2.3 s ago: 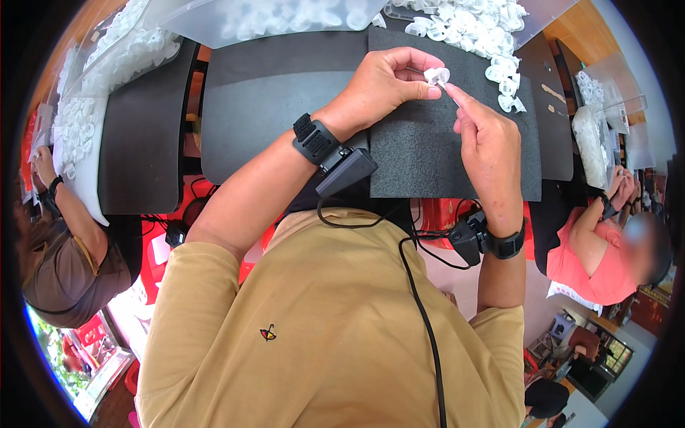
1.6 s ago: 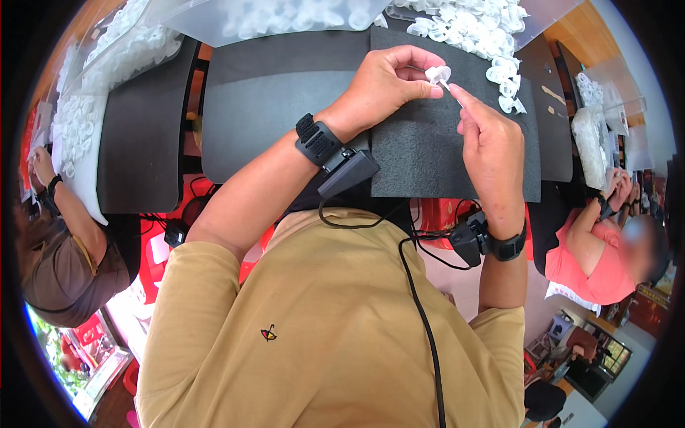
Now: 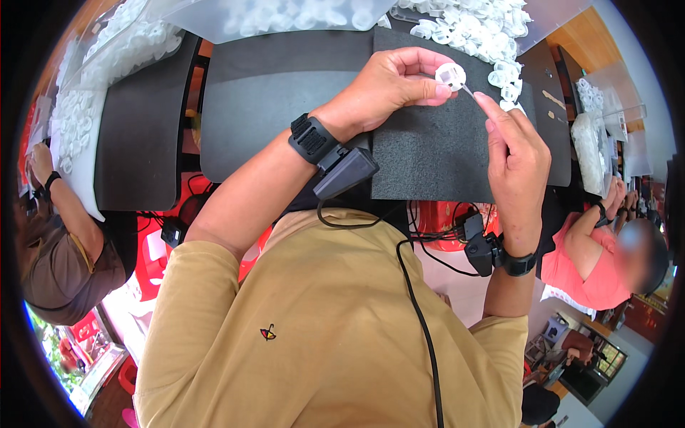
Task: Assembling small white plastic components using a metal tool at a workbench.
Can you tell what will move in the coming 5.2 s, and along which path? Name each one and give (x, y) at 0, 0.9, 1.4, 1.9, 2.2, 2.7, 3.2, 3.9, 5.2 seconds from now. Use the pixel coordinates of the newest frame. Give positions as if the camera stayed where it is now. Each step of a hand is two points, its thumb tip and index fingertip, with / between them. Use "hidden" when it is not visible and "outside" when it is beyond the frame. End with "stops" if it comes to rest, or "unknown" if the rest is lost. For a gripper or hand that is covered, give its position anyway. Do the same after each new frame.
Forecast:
small white plastic cap: (451, 77) (446, 81) (452, 84) (495, 50) hidden hidden hidden hidden hidden
thin metal tool: (471, 94) (459, 90) (496, 92) (463, 53) (447, 38) (421, 16) hidden hidden (491, 72)
small white plastic cap: (383, 21) (383, 21) (383, 21) (383, 21) (383, 21) hidden hidden (446, 75) (450, 68)
left hand: (446, 89)/(452, 68) (443, 92)/(447, 72) (449, 96)/(454, 63) (451, 105)/(460, 65) (444, 108)/(454, 75) (435, 122)/(441, 115) (433, 114)/(438, 114) (443, 79)/(450, 67) (444, 81)/(450, 51)
right hand: (495, 130)/(483, 97) (484, 120)/(473, 96) (489, 111)/(493, 79) (505, 54)/(498, 45) outside (397, 27)/(404, 19) (393, 22)/(400, 23) (460, 93)/(460, 71) (463, 78)/(466, 72)

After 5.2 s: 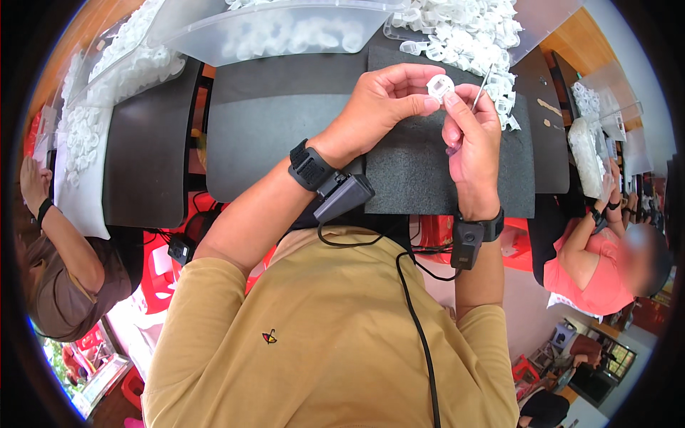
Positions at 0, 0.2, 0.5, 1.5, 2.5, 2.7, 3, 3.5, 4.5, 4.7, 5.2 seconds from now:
thin metal tool: (481, 89) (477, 91) (468, 109) (454, 102) (453, 111) (454, 114) (455, 120) (455, 115) (455, 120) (455, 122) (454, 133)
small white plastic cap: (440, 88) (441, 91) (442, 91) (444, 93) (445, 106) (446, 109) (446, 116) (446, 113) (446, 118) (446, 121) (447, 129)
left hand: (435, 101)/(440, 70) (434, 100)/(442, 75) (432, 99)/(441, 72) (432, 91)/(444, 80) (433, 91)/(450, 94) (435, 94)/(451, 97) (435, 100)/(450, 105) stops
right hand: (453, 96)/(457, 90) (452, 99)/(455, 94) (473, 128)/(465, 102) (477, 137)/(466, 104) (477, 134)/(466, 115) (480, 137)/(467, 117) (489, 141)/(471, 119) (483, 135)/(470, 117) (484, 137)/(469, 119) (486, 141)/(469, 123) (496, 152)/(474, 131)

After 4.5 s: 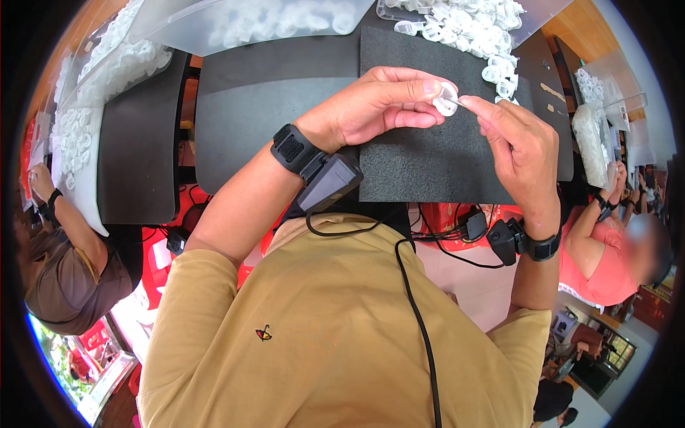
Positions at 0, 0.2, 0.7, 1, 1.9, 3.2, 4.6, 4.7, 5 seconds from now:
thin metal tool: (455, 102) (455, 104) (455, 115) (470, 111) (454, 115) (456, 114) (452, 102) stops
small white plastic cap: (445, 100) (445, 103) (446, 111) (449, 99) (442, 89) (440, 82) (441, 83) (441, 83) (446, 93)
right hand: (487, 120)/(470, 101) (489, 124)/(470, 105) (500, 137)/(476, 113) (493, 136)/(481, 121) (466, 130)/(454, 108) (470, 134)/(468, 118) (468, 135)/(459, 104) stops

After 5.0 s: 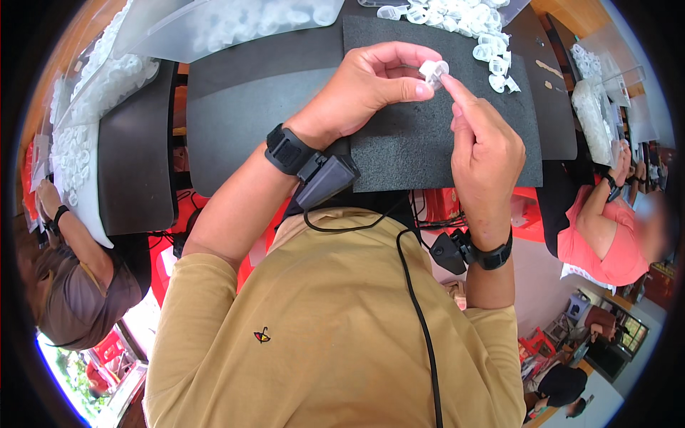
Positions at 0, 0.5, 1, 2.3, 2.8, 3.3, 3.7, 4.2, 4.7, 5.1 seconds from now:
thin metal tool: (440, 78) (444, 79) (441, 78) (442, 80) (447, 81) (468, 58) (460, 55) (446, 80) (443, 84) (438, 84)
left hand: (425, 86)/(435, 56) (422, 77)/(431, 47) (423, 82)/(433, 50) (426, 86)/(433, 50) (426, 93)/(437, 64) (423, 80)/(438, 54) (421, 72)/(429, 47) (421, 76)/(427, 49) (426, 78)/(431, 51) (427, 84)/(431, 59)
right hand: (461, 112)/(450, 82) (471, 116)/(457, 84) (471, 119)/(454, 83) (481, 116)/(457, 81) (483, 102)/(463, 83) (448, 77)/(447, 69) (441, 66)/(442, 58) (468, 109)/(453, 76) (462, 111)/(449, 82) (467, 113)/(449, 85)

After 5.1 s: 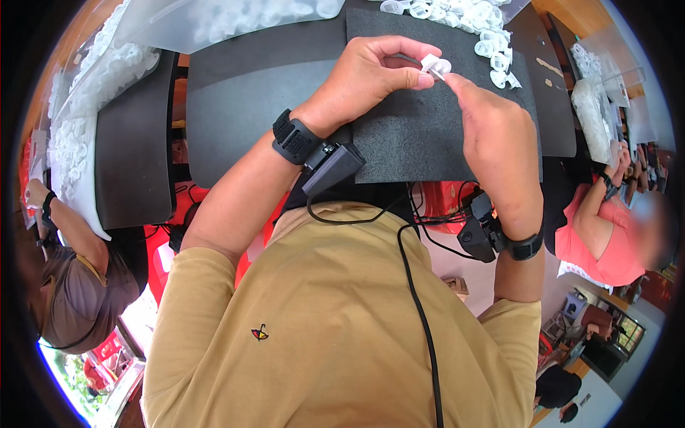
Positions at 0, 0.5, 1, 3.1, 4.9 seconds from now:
thin metal tool: (441, 77) (463, 79) (452, 89) (439, 63) (441, 58)
small white plastic cap: (436, 66) (425, 57) (426, 57) hidden (419, 44)
left hand: (429, 77)/(434, 53) (424, 64)/(432, 40) (423, 60)/(430, 42) unknown
right hand: (469, 106)/(451, 78) (482, 106)/(469, 74) (465, 114)/(452, 77) (462, 105)/(453, 70) (472, 104)/(459, 66)

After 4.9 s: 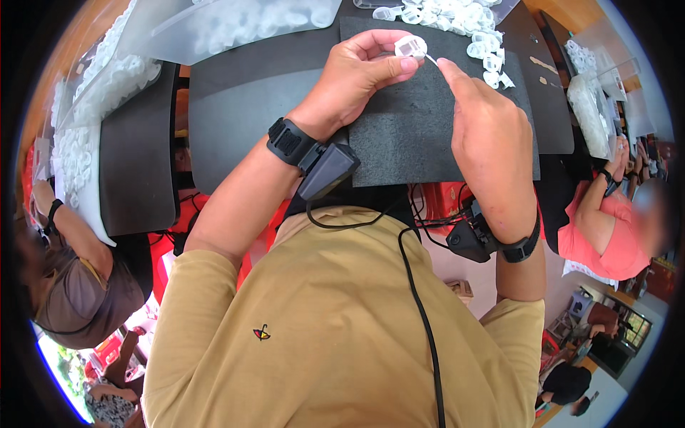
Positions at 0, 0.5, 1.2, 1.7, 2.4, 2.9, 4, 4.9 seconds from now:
right hand: (464, 104)/(450, 68) (461, 98)/(441, 62) (463, 100)/(447, 67) (459, 93)/(439, 65) (459, 92)/(440, 65) (459, 90)/(439, 61) (456, 93)/(438, 64) (463, 96)/(440, 61)

